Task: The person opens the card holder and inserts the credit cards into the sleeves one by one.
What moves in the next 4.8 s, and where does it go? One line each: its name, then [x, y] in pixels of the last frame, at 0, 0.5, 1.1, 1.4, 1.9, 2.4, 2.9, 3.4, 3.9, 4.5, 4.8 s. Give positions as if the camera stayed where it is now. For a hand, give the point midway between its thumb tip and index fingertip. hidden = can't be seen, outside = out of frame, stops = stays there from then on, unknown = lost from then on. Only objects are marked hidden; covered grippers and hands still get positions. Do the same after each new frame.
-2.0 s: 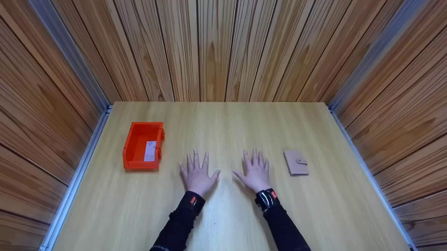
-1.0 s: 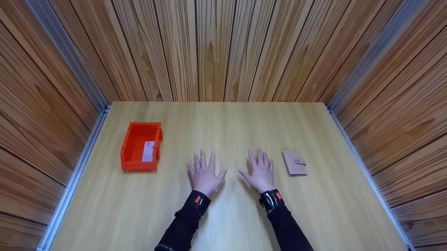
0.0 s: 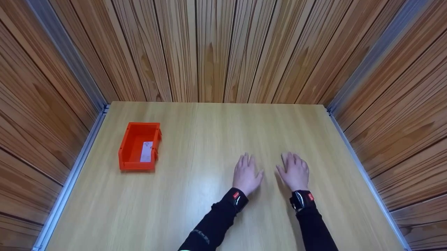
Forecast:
pink card holder: [291, 165] [291, 165] [294, 165] [294, 165] [291, 167] [283, 170] [280, 172] [272, 171] [262, 169] [249, 167] [242, 166]
left hand: [261, 163] [273, 165] [282, 168] [282, 169] [280, 170] [280, 174] [277, 173] [268, 171] [257, 169] [245, 167] [238, 165]
right hand: [287, 160] [301, 160] [302, 164] [302, 165] [300, 168] [293, 171] [289, 173] [281, 170] [271, 169] [258, 167] [251, 166]

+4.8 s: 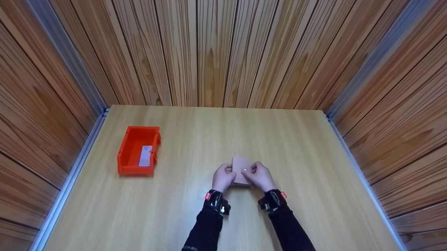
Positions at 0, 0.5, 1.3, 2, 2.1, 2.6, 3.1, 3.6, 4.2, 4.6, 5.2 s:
pink card holder: [242, 171] [233, 171] [228, 170] stops
left hand: [237, 170] [228, 170] [224, 173] stops
right hand: [251, 171] [242, 171] [237, 170] stops

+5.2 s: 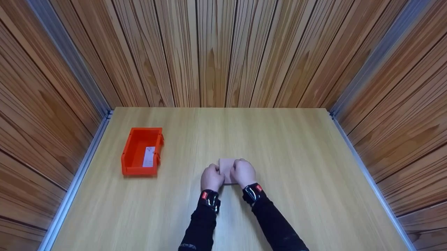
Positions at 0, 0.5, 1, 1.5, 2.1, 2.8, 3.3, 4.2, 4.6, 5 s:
left hand: [224, 173] [224, 173] [224, 174] [223, 173] [223, 173] [224, 173] [234, 173] [241, 179] stops
right hand: [237, 170] [239, 169] [248, 165] [252, 169] stops

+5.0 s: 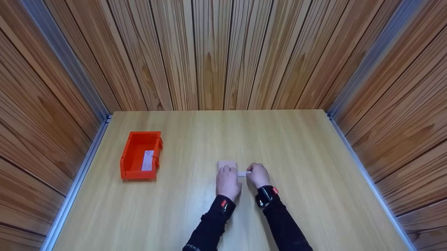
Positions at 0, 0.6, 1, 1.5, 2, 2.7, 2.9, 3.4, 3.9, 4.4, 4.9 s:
pink card holder: [228, 174] [227, 173] [227, 173] [227, 174] [225, 174] [222, 174] [222, 174] [220, 174] stops
left hand: [240, 179] [237, 178] [234, 176] [225, 172] [218, 175] [211, 177] [209, 178] [205, 181] stops

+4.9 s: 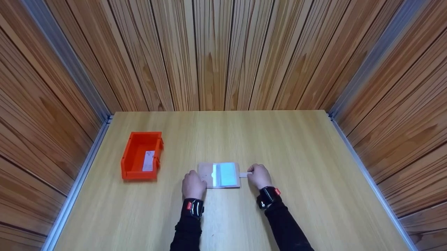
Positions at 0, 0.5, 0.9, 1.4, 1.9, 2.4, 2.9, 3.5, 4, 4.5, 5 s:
left hand: [203, 180] [203, 180] [203, 180] [203, 181] [203, 181] [203, 181] [204, 179] [199, 168] [176, 155] [156, 148] [147, 150]
right hand: [253, 175] [253, 175] [252, 174] [243, 170] [237, 177] stops

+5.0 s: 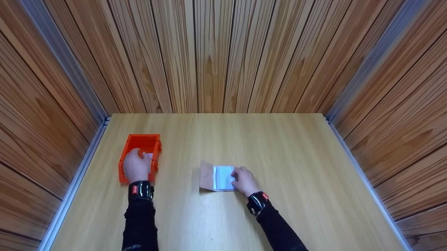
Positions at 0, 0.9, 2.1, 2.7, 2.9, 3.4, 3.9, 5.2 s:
white credit card: [147, 163] [146, 163] [146, 163] [147, 163] [146, 162] [146, 162] [146, 162] [144, 143]
left hand: [145, 152] [146, 159] [148, 165] [148, 164] [148, 163] [146, 161] [146, 161] [141, 140]

